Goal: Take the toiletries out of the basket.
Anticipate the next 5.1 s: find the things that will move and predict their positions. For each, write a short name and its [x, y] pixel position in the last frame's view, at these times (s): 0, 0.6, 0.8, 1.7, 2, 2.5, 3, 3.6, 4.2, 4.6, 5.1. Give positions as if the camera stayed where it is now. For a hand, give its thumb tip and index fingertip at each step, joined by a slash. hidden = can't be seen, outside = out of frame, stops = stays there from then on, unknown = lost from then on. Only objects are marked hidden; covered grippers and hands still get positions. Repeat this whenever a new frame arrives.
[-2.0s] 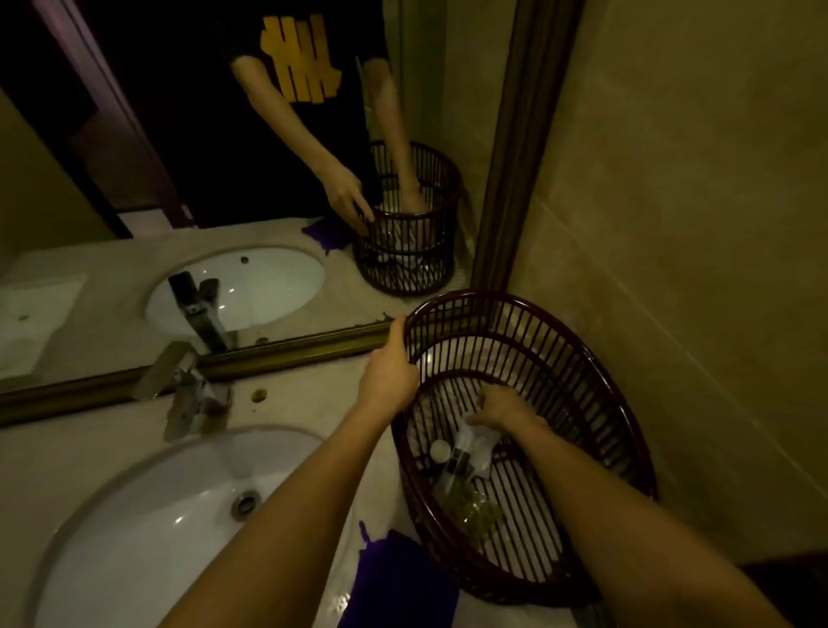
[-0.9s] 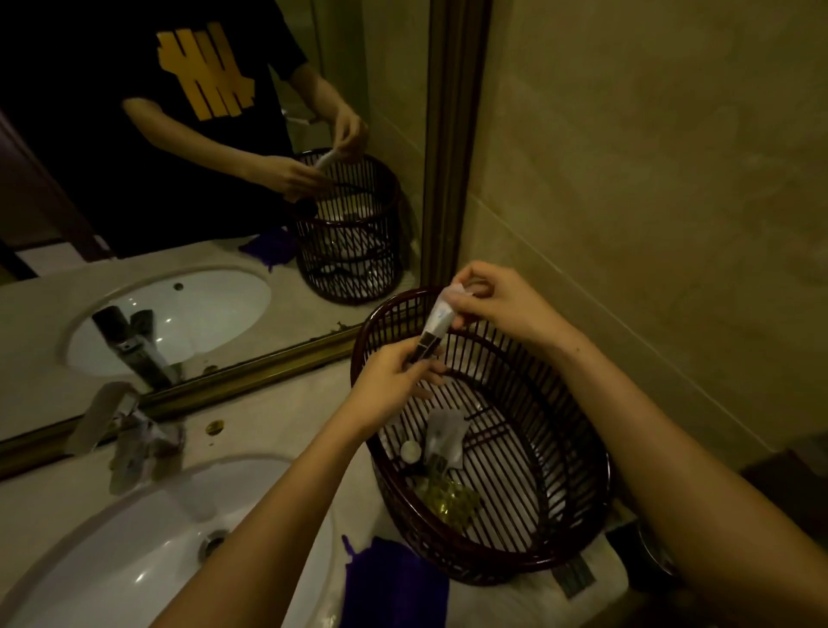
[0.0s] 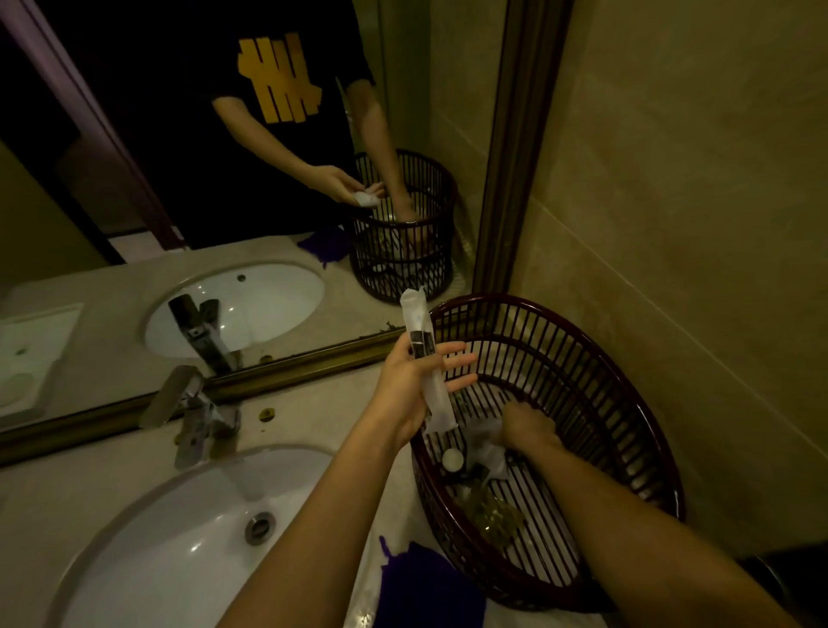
narrow wrapped toothbrush packet: [426, 355] [431, 356] [436, 357] hidden hidden hidden hidden hidden hidden [433, 415] hidden
long wrapped comb packet: [480, 469] [497, 338] [460, 355] [443, 361] [443, 363] [440, 370] [429, 364] stops
small square white sachet: [488, 448] [488, 448] [488, 448] [488, 448] [500, 436] [430, 350] [420, 379] [418, 371] [422, 362] [425, 369] [421, 360]
small round white soap: [453, 460] [453, 460] [453, 460] [453, 460] [453, 460] [453, 460] [453, 460] [444, 410] [431, 331] [424, 352] [421, 353]
left hand: [443, 363]/[429, 325] [418, 323]/[452, 337] [424, 315]/[454, 327] [446, 358]/[445, 334] [441, 338]/[449, 336] [411, 323]/[448, 322] [427, 336]/[436, 338] [432, 347]/[431, 335] [399, 322]/[434, 323] [428, 339]/[440, 333] [427, 347]/[432, 333]
right hand: [492, 440]/[510, 424] [518, 255]/[511, 255] [454, 283]/[450, 278] [488, 453]/[486, 419] [484, 426]/[493, 414] [440, 326]/[441, 317] [474, 326]/[475, 311] unknown

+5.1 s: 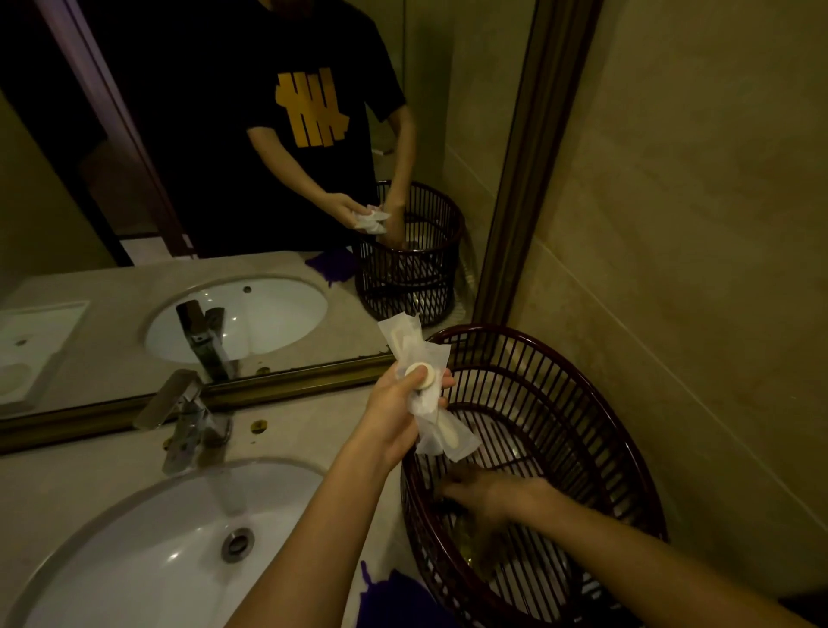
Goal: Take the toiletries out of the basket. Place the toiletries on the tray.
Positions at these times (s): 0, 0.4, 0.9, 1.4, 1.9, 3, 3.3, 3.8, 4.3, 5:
long wrapped comb packet: [427, 387] [428, 385] [427, 386] [374, 405] [124, 528] outside outside outside outside outside
small square white sachet: [426, 377] [425, 374] [423, 375] [365, 393] [121, 515] outside outside outside outside outside
small round white soap: [420, 375] [419, 374] [418, 375] [362, 391] [87, 528] outside outside outside outside outside
yellow-green glass cup: [476, 541] [482, 507] [490, 462] [498, 417] [273, 474] outside outside outside outside outside
left hand: [427, 370]/[432, 357] [425, 369]/[428, 356] [425, 370]/[429, 356] [371, 386]/[376, 371] [119, 510]/[146, 482] outside outside outside outside outside

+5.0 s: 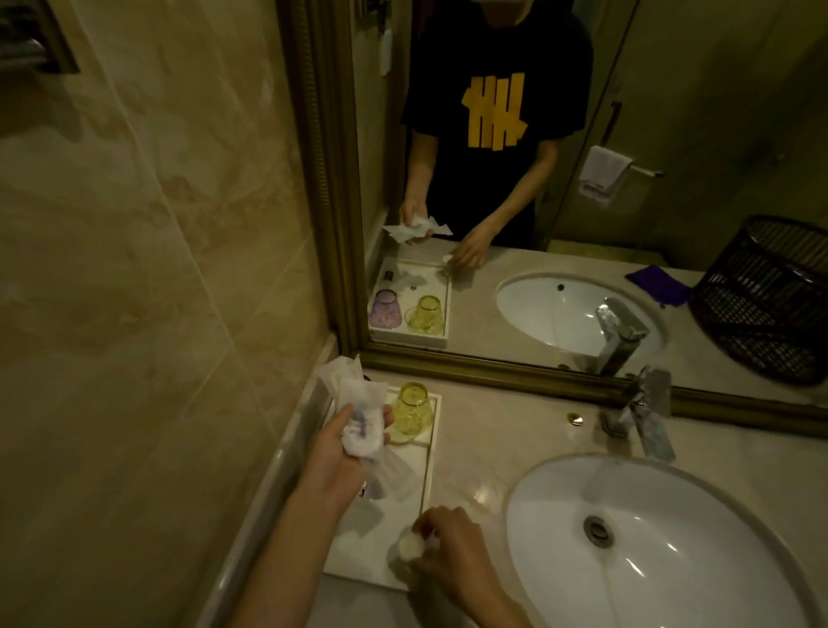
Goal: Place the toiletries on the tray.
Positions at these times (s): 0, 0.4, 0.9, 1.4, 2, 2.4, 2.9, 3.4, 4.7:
narrow wrapped toothbrush packet: hidden hidden hidden [354, 468] [322, 483] [333, 480] [336, 474] [308, 480] [351, 482]
long wrapped comb packet: [370, 434] [374, 435] [379, 437] [357, 456] [330, 479] [345, 476] [387, 455] [371, 498] [367, 501]
small square white sachet: [364, 421] [369, 423] [375, 426] [400, 414] [400, 469] [398, 489] stops
small round white soap: [411, 545] [405, 554] [398, 565] stops
right hand: [403, 563]/[414, 537] [403, 556]/[404, 543] [437, 414]/[433, 414] [420, 406]/[425, 411] [420, 453]/[424, 451] [396, 461]/[406, 470] [385, 487]/[394, 504] [373, 523]/[377, 527] [362, 450]/[368, 447]

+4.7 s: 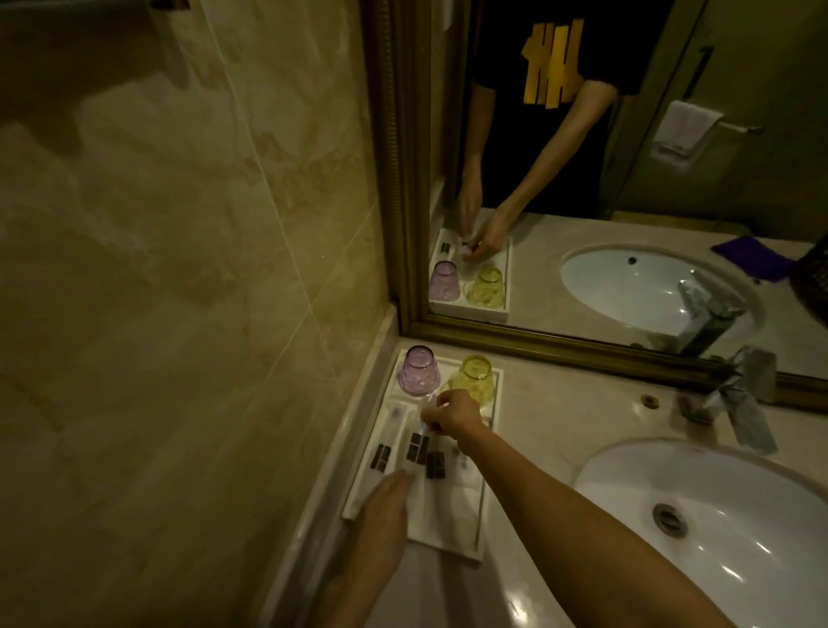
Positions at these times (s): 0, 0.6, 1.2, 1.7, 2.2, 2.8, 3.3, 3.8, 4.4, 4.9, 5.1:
small square white sachet: [463, 457] [463, 457] [463, 457] [463, 457] [463, 457] [463, 457] [467, 464] [479, 434] [481, 463] [469, 464] [465, 466]
left hand: [401, 492]/[408, 468] [427, 565]/[430, 547] [441, 531]/[450, 498] [445, 531]/[446, 497] [407, 599]/[403, 553] [407, 577]/[404, 543] [431, 509]/[430, 483] [456, 448]/[465, 461] [467, 470]/[464, 463] [459, 542]/[466, 505] [460, 544]/[469, 512]
right hand: [426, 421]/[432, 418] [427, 452]/[419, 443] [463, 453]/[447, 439] [466, 465]/[439, 444] [430, 460]/[412, 423] [468, 443]/[454, 412] [475, 468]/[467, 453] [485, 459]/[484, 460] [486, 443]/[483, 411] [475, 446]/[471, 423] [470, 458]/[466, 449]

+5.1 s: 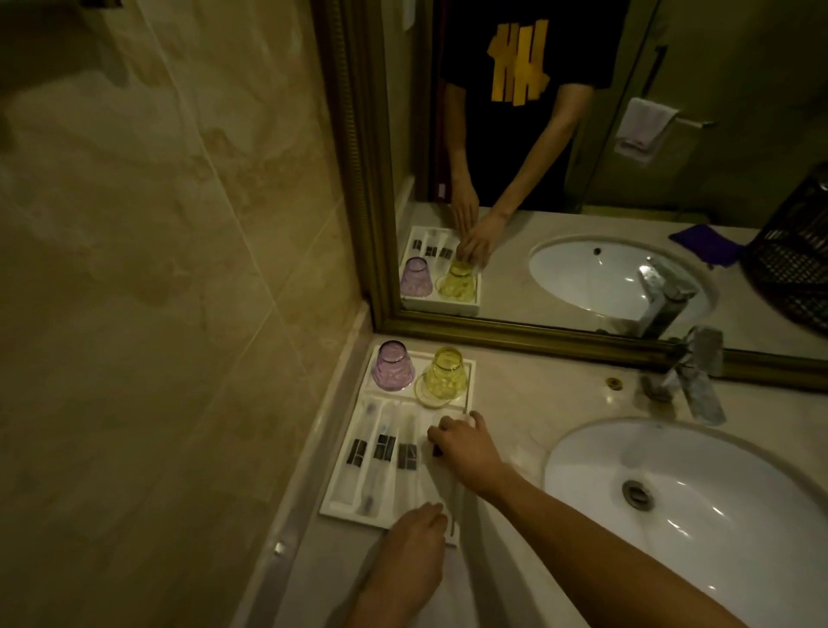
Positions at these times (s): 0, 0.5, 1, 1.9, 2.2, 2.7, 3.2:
left hand: [436, 529]/[444, 499] [420, 521]/[419, 491] [429, 515]/[427, 483] [433, 475]/[430, 444] [422, 437]/[423, 405] [436, 425]/[431, 389] [417, 443]/[408, 403]
right hand: [445, 447]/[440, 438] [449, 443]/[441, 428] [454, 441]/[441, 427] [439, 379]/[446, 341] [442, 375]/[444, 344] [449, 365]/[454, 333] [444, 378]/[445, 345]

